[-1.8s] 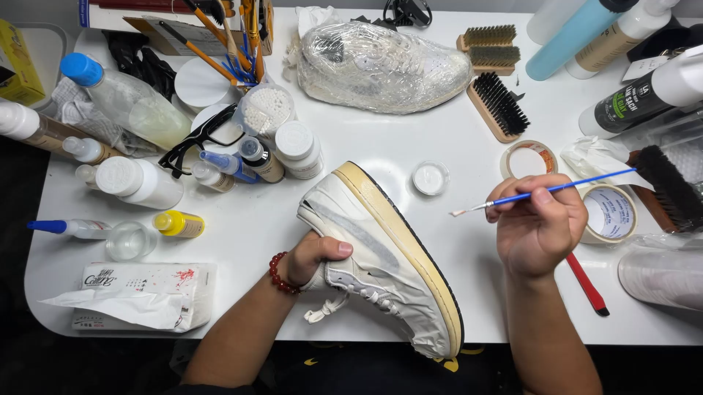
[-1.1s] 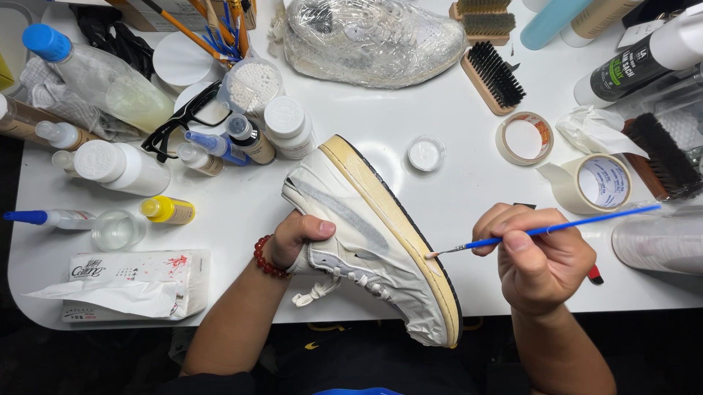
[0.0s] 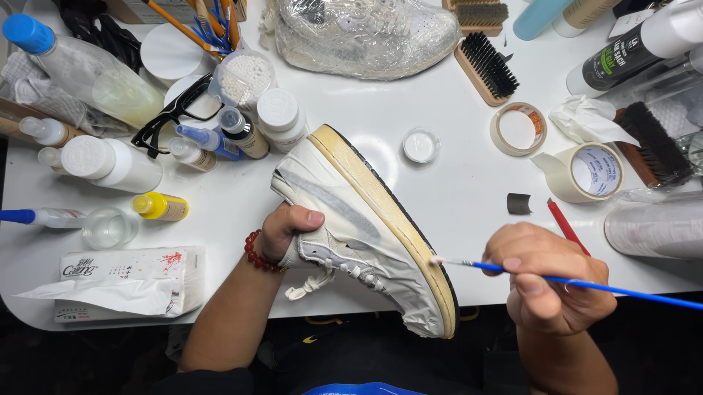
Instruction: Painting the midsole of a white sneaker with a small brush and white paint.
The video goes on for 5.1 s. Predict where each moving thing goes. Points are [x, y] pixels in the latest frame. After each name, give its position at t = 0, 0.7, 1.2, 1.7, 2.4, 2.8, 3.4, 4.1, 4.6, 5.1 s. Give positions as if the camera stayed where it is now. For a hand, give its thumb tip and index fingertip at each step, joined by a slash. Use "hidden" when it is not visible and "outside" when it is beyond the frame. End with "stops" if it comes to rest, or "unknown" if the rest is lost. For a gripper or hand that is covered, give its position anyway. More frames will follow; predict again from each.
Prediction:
white sneaker with yellowed midsole: [368, 235] [369, 241] [373, 246] [374, 247] [375, 248] [376, 247] [379, 250] [382, 251] [385, 246] [380, 228]
small blue paintbrush: [569, 282] [565, 239] [525, 246] [514, 229] [500, 227] [508, 226] [474, 183] [484, 190] [473, 128] [468, 147]
left hand: [313, 219]/[357, 180] [314, 226]/[360, 188] [325, 234]/[369, 193] [336, 236]/[376, 212] [342, 242]/[382, 223] [344, 243]/[384, 222] [349, 247]/[388, 227] [356, 248]/[390, 235] [357, 246]/[394, 223] [350, 231]/[386, 203]
right hand: [527, 266]/[519, 258] [531, 241]/[516, 236] [486, 243]/[471, 233] [472, 225]/[460, 211] [461, 218]/[449, 204] [467, 229]/[457, 225] [436, 184]/[425, 186] [441, 191]/[439, 193] [432, 134]/[425, 137] [428, 147]/[417, 140]

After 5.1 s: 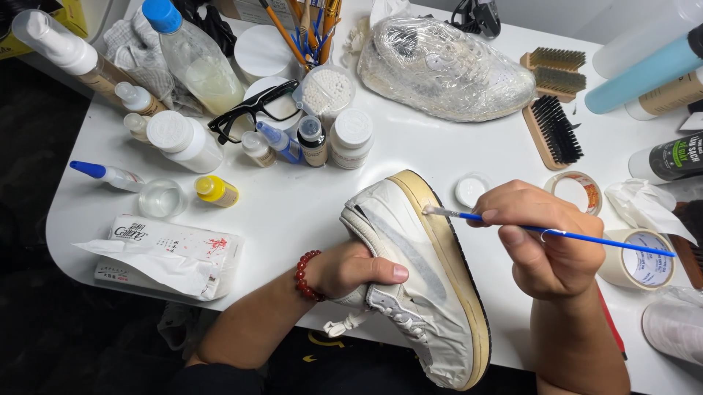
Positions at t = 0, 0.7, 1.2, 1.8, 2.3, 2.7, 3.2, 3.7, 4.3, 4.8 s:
small blue paintbrush: [549, 232] [561, 187] [565, 176] [562, 210] [556, 224] [544, 218] [551, 219] [539, 205] [548, 206] [553, 202]
left hand: [396, 273]/[432, 251] [400, 288]/[432, 260] [399, 292]/[433, 261] [394, 288]/[431, 260] [395, 290]/[431, 263] [398, 293]/[431, 265] [393, 285]/[426, 264] [397, 286]/[429, 268] [394, 275]/[427, 259] [398, 273]/[427, 258]
right hand: [506, 219]/[495, 209] [518, 185]/[502, 188] [529, 174]/[514, 173] [524, 206]/[512, 204] [527, 217]/[515, 214] [504, 203]/[494, 193] [519, 217]/[508, 213] [491, 210]/[490, 216] [513, 200]/[505, 203] [518, 194]/[508, 193]

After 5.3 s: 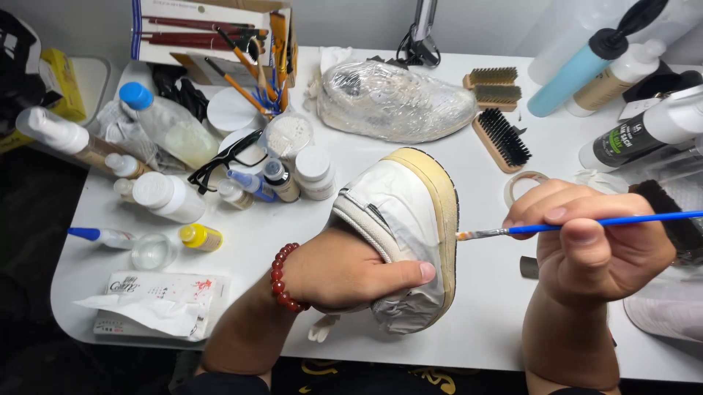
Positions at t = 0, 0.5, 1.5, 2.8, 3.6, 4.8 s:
white sneaker with yellowed midsole: [401, 236] [423, 249] [421, 252] [412, 239] [413, 245] [419, 268]
small blue paintbrush: [588, 224] [614, 209] [610, 302] [622, 303] [612, 302] [633, 285]
left hand: [427, 272]/[442, 249] [448, 282]/[457, 266] [443, 284]/[451, 272] [438, 298]/[456, 265] [439, 312]/[453, 284] [422, 293]/[448, 248]
right hand: [590, 216]/[570, 211] [590, 205]/[573, 191] [522, 265]/[530, 257] [581, 277]/[575, 252] [574, 286]/[564, 262] [580, 254]/[573, 231]

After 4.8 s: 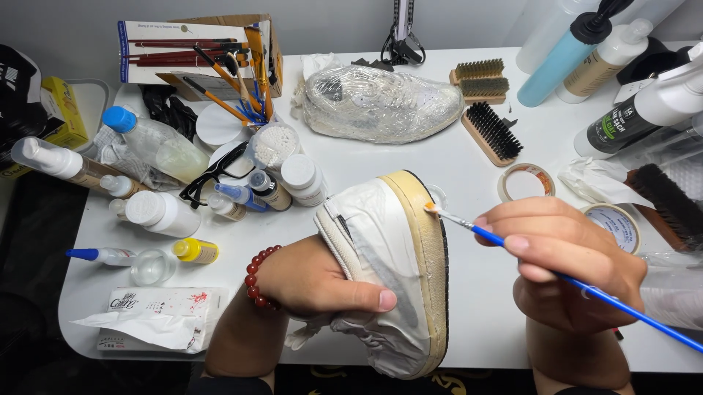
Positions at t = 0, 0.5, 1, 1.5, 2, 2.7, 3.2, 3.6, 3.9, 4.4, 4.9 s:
white sneaker with yellowed midsole: [389, 274] [379, 266] [368, 263] [365, 253] [362, 250] [358, 248] [354, 244] [352, 242] [349, 240] stops
small blue paintbrush: [571, 281] [533, 288] [518, 282] [515, 309] [514, 324] [508, 320] [515, 321] [519, 318] [518, 323] [506, 298] [511, 308]
left hand: [390, 300]/[419, 252] [368, 267]/[400, 225] [355, 256]/[391, 218] [357, 243]/[387, 221] [353, 235]/[384, 223] [348, 227]/[377, 216] [345, 219]/[376, 209] [339, 213]/[371, 204] [336, 210]/[366, 204] [335, 210]/[366, 203] [328, 206]/[362, 199]
right hand: [518, 253]/[516, 229] [464, 250]/[471, 234] [462, 252]/[466, 239] [456, 299]/[451, 267] [466, 323]/[458, 291] [463, 309]/[453, 282] [471, 306]/[465, 288] [479, 298]/[472, 286] [468, 309]/[466, 290] [475, 283]/[466, 265] [489, 292]/[481, 275]

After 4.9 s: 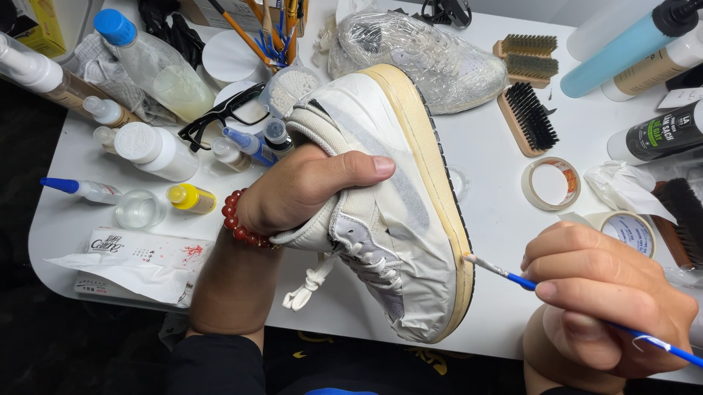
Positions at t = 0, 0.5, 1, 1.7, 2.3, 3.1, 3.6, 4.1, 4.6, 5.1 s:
white sneaker with yellowed midsole: [390, 205] [388, 202] [387, 203] [387, 202] [388, 201] [383, 199] [386, 195] [379, 194] [372, 186] [383, 184]
small blue paintbrush: [595, 316] [597, 314] [605, 336] [604, 346] [625, 309] [642, 310] [629, 348] [614, 356] [612, 364] [629, 238]
left hand: [379, 167]/[408, 165] [373, 158]/[409, 155] [371, 151]/[406, 149] [366, 139]/[403, 141] [361, 132]/[401, 132] [347, 127]/[390, 112] [352, 128]/[392, 110] [344, 122]/[389, 109] [333, 112]/[374, 90] [346, 136]/[388, 108]
right hand: [574, 296]/[553, 273] [563, 295]/[546, 270] [576, 313]/[557, 291] [563, 318]/[558, 306] [597, 297]/[562, 282] [625, 297]/[589, 275] [600, 324]/[583, 303] [568, 329]/[554, 308] [558, 338]/[539, 316] [592, 232]/[564, 223]

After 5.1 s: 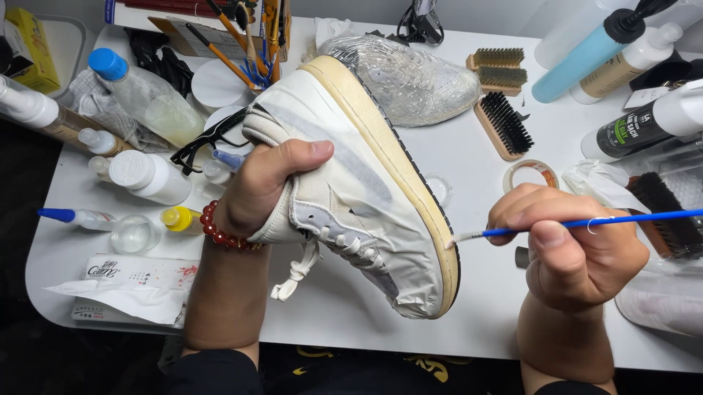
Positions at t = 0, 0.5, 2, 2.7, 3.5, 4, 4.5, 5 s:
white sneaker with yellowed midsole: [358, 190] [352, 188] [419, 244] [428, 246] [418, 247] [412, 239] [399, 216] [389, 214]
small blue paintbrush: [582, 223] [594, 295] [640, 255] [641, 248] [625, 235] [613, 207] [632, 202] [615, 232]
left hand: [319, 147]/[359, 119] [299, 142]/[340, 103] [396, 255]/[430, 212] [413, 264]/[446, 224] [388, 202]/[427, 177] [378, 183]/[423, 159] [369, 180]/[403, 155] [350, 164]/[387, 132]
right hand: [549, 220]/[526, 214] [529, 281]/[519, 267] [636, 245]/[597, 215] [631, 241]/[593, 212] [604, 223]/[578, 205] [553, 201]/[532, 188] [590, 197]/[581, 182] [569, 215]/[561, 196]

